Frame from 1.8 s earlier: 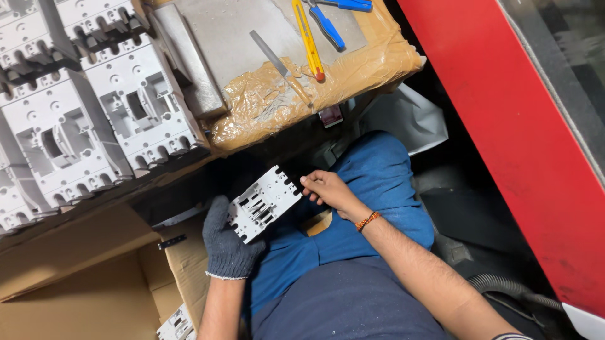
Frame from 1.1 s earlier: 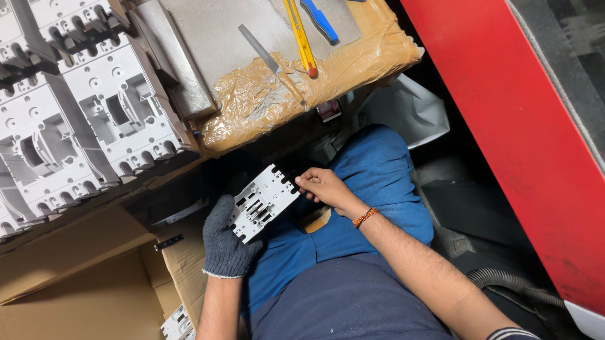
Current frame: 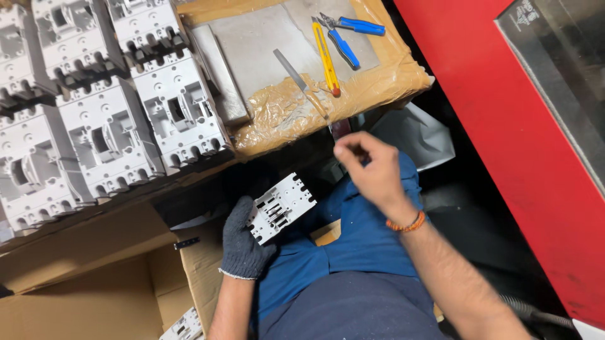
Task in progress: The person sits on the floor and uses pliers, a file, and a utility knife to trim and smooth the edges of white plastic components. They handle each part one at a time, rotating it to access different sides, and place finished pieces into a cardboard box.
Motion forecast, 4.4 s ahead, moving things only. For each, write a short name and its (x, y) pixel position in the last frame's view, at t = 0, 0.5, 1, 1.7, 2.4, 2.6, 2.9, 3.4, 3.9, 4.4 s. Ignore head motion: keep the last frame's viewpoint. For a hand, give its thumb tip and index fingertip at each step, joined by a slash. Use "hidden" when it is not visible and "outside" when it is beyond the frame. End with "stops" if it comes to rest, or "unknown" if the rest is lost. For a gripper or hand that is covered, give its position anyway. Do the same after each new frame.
white plastic component: (280, 208) (281, 208) (283, 208) (279, 215) (295, 116) (295, 108) (294, 107) (292, 110) (293, 108) (302, 89)
blue-handled cutting pliers: (345, 34) (345, 34) (343, 28) (394, 100) (329, 188) (322, 194) (333, 154) (321, 144) (325, 165) (313, 194)
left hand: (244, 201)/(257, 200) (247, 206)/(256, 201) (248, 202)/(259, 201) (254, 212)/(259, 198) (351, 82)/(311, 76) (346, 59)/(301, 73) (321, 47)/(347, 25) (348, 50)/(305, 45) (344, 51)/(299, 44) (315, 46)/outside
right hand: (339, 151)/(342, 147) (318, 87)/(328, 88) (340, 43)/(351, 13) (382, 106)/(383, 102) (317, 192)/(318, 178) (314, 208)/(322, 175) (330, 168)/(342, 123) (329, 157)/(337, 125) (316, 183)/(329, 153) (299, 205)/(305, 190)

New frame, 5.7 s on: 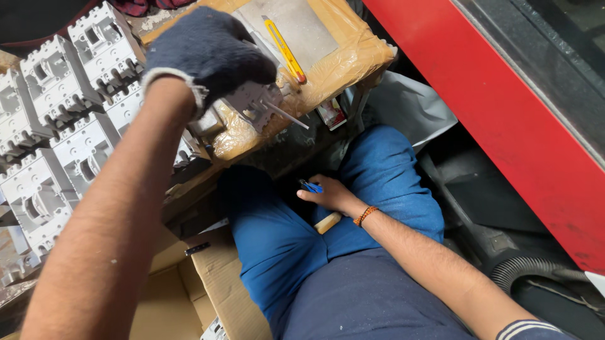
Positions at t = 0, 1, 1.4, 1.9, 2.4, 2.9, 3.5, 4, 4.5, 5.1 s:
white plastic component: (253, 102) (266, 104) (263, 106) (263, 111) (264, 107) (266, 103) (262, 110) (270, 209) (276, 213) (280, 213)
blue-handled cutting pliers: (311, 187) (308, 191) (320, 148) (299, 135) (307, 145) (397, 122) (323, 174) (320, 184) (329, 95) (298, 31)
left hand: (265, 72)/(247, 65) (293, 56)/(266, 60) (294, 56)/(269, 60) (295, 55)/(270, 58) (291, 58)/(264, 62) (288, 56)/(260, 56) (289, 80)/(255, 60) (267, 222)/(251, 187) (271, 236)/(253, 203) (273, 236)/(257, 204)
right hand: (292, 193)/(304, 183) (294, 199)/(300, 188) (309, 165)/(316, 123) (292, 148)/(290, 103) (295, 149)/(291, 116) (399, 100)/(392, 114) (313, 178)/(309, 176) (309, 193)/(309, 175) (317, 108)/(317, 77) (293, 41)/(292, 23)

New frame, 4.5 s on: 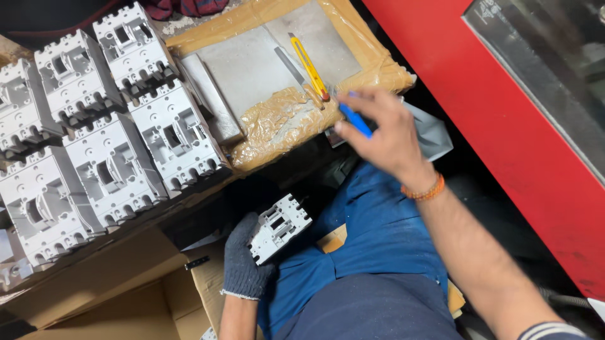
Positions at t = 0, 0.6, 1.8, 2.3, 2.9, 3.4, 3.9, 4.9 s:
white plastic component: (279, 229) (284, 229) (291, 229) (288, 129) (288, 118) (287, 118) (289, 121) (285, 117)
blue-handled cutting pliers: (354, 115) (325, 52) (336, 50) stops
flat metal file with wooden handle: (300, 78) (300, 78) (332, 192) (316, 205) (313, 201) (310, 145) (301, 131) (310, 190)
left hand: (273, 252)/(256, 217) (275, 252)/(261, 218) (269, 218)/(274, 203) (312, 109)/(294, 83) (326, 84)/(291, 86) (328, 83)/(294, 92) (330, 83)/(296, 91) (324, 82)/(293, 89)
right hand: (340, 127)/(343, 97) (319, 61)/(318, 44) (336, 190)/(332, 197) (314, 205)/(324, 218) (315, 207)/(327, 222) (318, 159)/(330, 177) (306, 139)/(316, 161) (315, 197)/(322, 210)

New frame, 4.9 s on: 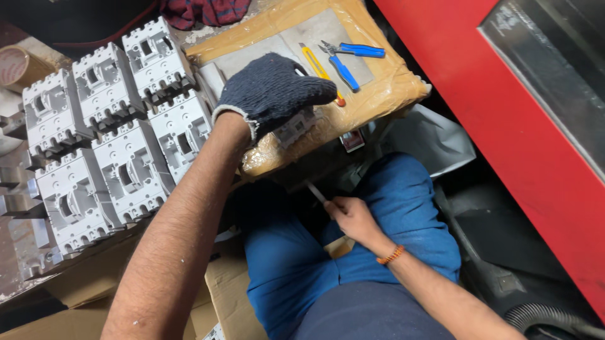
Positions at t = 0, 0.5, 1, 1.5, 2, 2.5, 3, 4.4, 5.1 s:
white plastic component: (294, 126) (295, 126) (300, 119) (303, 98) (290, 119) (294, 123) stops
flat metal file with wooden handle: (320, 195) (321, 201) (318, 202) (320, 202) (320, 202) (318, 203) (320, 159) (289, 132) (292, 147)
left hand: (332, 93)/(303, 98) (316, 99)/(302, 43) (301, 123)/(286, 113) (309, 77)/(292, 24) (322, 96)/(296, 90) (334, 79)/(297, 92) (339, 80)/(302, 101) (324, 96)/(302, 100) (321, 99)/(300, 98)
right hand: (326, 202)/(332, 216) (319, 201)/(326, 214) (318, 204)/(323, 212) (318, 203)/(325, 215) (317, 202)/(326, 215) (316, 206)/(327, 218) (330, 174)/(338, 191) (295, 132)/(295, 141) (305, 159)/(318, 176)

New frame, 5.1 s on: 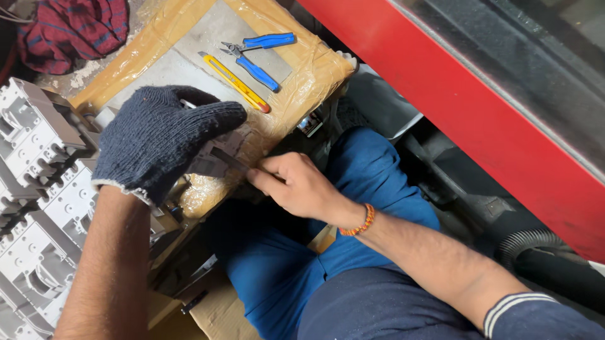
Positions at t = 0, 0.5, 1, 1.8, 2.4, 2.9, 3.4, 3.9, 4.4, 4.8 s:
white plastic component: (216, 154) (217, 153) (215, 153) (247, 178) (274, 254) (278, 245) (285, 246) (282, 249) (280, 251) (286, 254)
flat metal file with wooden handle: (234, 163) (236, 165) (244, 168) (296, 189) (304, 189) (218, 104) (221, 121) stops
yellow utility knife: (235, 82) (235, 82) (235, 82) (235, 82) (235, 82) (235, 82) (219, 69) (221, 68) (312, 137) (344, 222)
left hand: (233, 116)/(216, 117) (232, 112)/(214, 116) (235, 112)/(214, 114) (272, 183)/(238, 150) (275, 270)/(253, 246) (287, 274)/(246, 246) (289, 271)/(261, 243) (257, 254)/(266, 239) (243, 250)/(260, 234) (242, 255)/(263, 236)
right hand: (249, 175)/(271, 186) (253, 177)/(268, 189) (265, 185)/(284, 196) (300, 194)/(308, 206) (311, 199)/(315, 208) (236, 127)/(252, 128) (228, 67)/(249, 62) (234, 76)/(251, 71) (314, 142)/(309, 127) (337, 237)/(333, 233)

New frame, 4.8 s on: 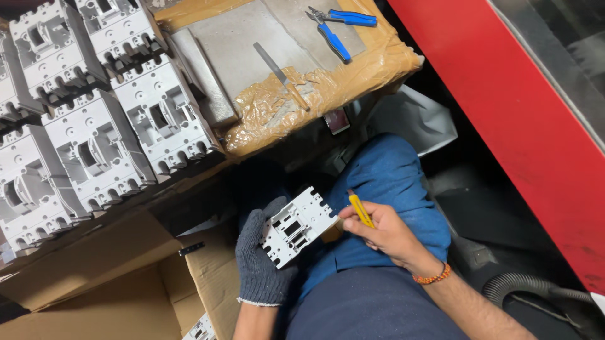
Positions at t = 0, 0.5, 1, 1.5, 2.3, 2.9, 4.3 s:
white plastic component: (297, 227) (324, 244) (271, 227) (268, 224) (265, 229) (268, 224) (267, 224)
yellow utility knife: (361, 212) (364, 211) (341, 217) (347, 224) (348, 227) (351, 228) (334, 243)
left hand: (256, 215)/(278, 204) (330, 275)/(313, 213) (279, 249)/(274, 204) (262, 233)/(273, 201) (268, 244)/(274, 209) (267, 232)/(289, 205) (267, 232)/(286, 203)
right hand: (350, 225)/(344, 222) (344, 227)/(348, 229) (345, 221)/(334, 226) (336, 224)/(334, 211) (334, 228)/(334, 216) (338, 227)/(336, 216) (324, 246)/(324, 245)

